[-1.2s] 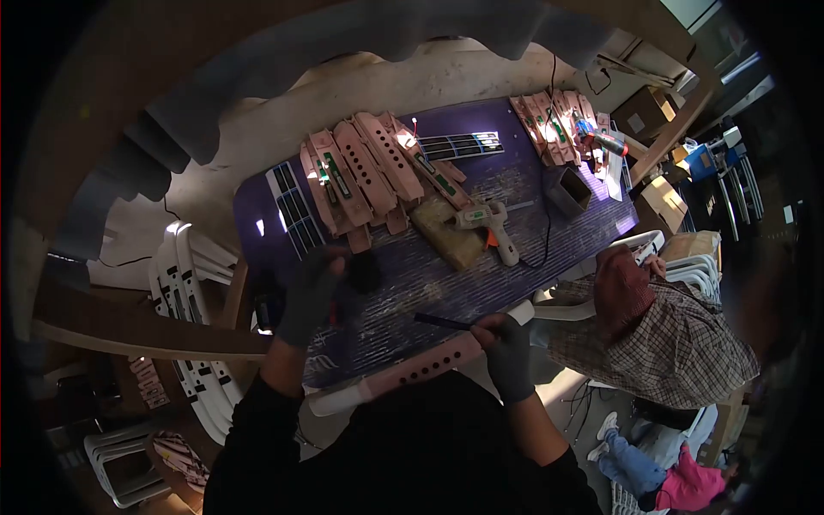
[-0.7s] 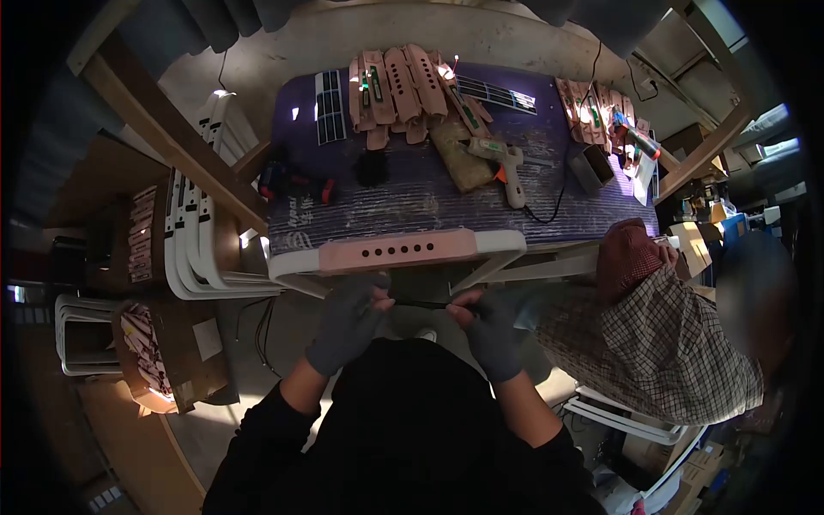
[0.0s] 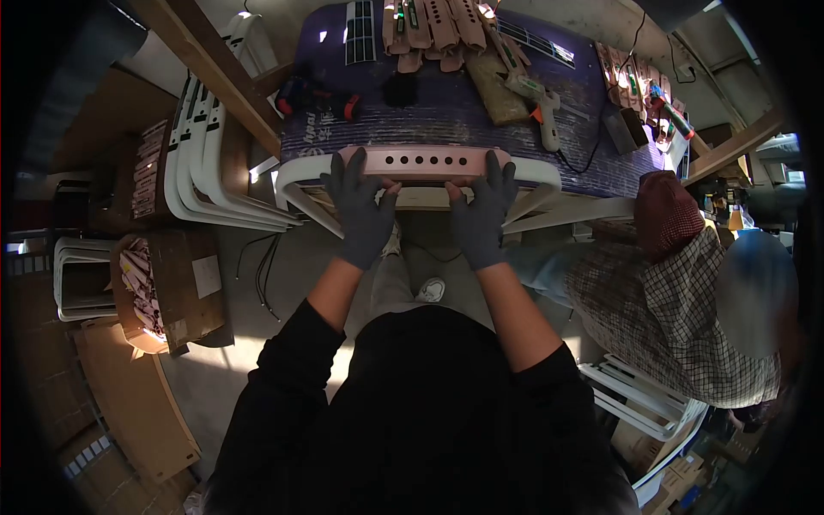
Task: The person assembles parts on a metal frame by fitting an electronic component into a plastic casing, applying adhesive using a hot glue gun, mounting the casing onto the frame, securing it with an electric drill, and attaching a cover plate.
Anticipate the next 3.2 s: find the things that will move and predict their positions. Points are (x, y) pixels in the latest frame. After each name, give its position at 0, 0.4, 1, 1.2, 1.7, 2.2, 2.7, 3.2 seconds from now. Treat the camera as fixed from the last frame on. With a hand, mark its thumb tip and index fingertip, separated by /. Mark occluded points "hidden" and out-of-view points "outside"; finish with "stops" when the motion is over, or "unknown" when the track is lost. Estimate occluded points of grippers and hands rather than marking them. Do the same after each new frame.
right hand: (450, 186)/(459, 182) (451, 183)/(459, 179) (454, 183)/(461, 180) (455, 183)/(461, 180) (455, 182)/(462, 179) (466, 186)/(491, 161) (458, 184)/(479, 147) (457, 178)/(477, 140)

